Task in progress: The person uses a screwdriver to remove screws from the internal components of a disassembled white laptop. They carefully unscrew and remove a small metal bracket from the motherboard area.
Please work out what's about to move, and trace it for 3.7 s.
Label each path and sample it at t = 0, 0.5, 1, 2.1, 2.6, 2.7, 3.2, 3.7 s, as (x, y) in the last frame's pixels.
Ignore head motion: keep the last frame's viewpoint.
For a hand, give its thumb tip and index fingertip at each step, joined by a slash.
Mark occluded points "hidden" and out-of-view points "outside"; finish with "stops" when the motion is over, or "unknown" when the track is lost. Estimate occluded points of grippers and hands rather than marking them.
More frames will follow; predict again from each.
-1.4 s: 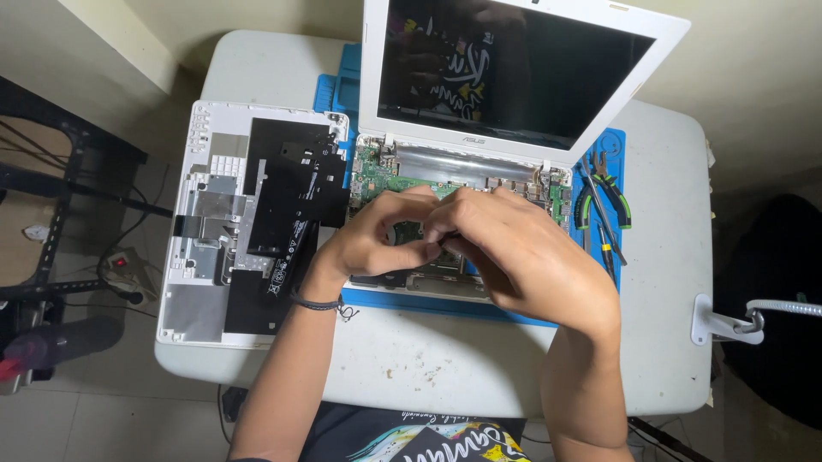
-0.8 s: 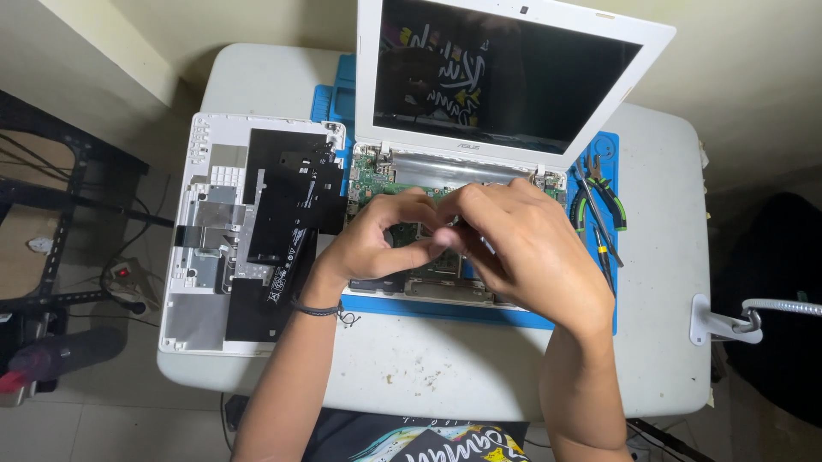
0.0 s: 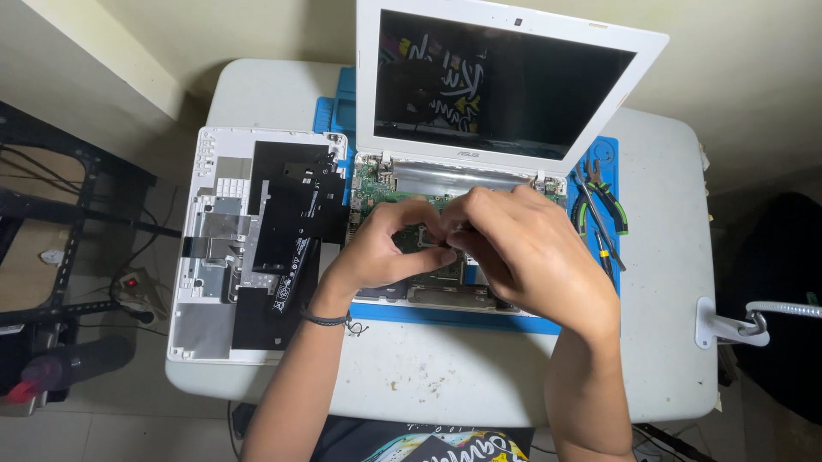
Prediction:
left hand: (453, 253)/(441, 245) (435, 244)/(447, 236) (421, 231)/(436, 228) (415, 197)/(423, 209) (416, 200)/(424, 209) stops

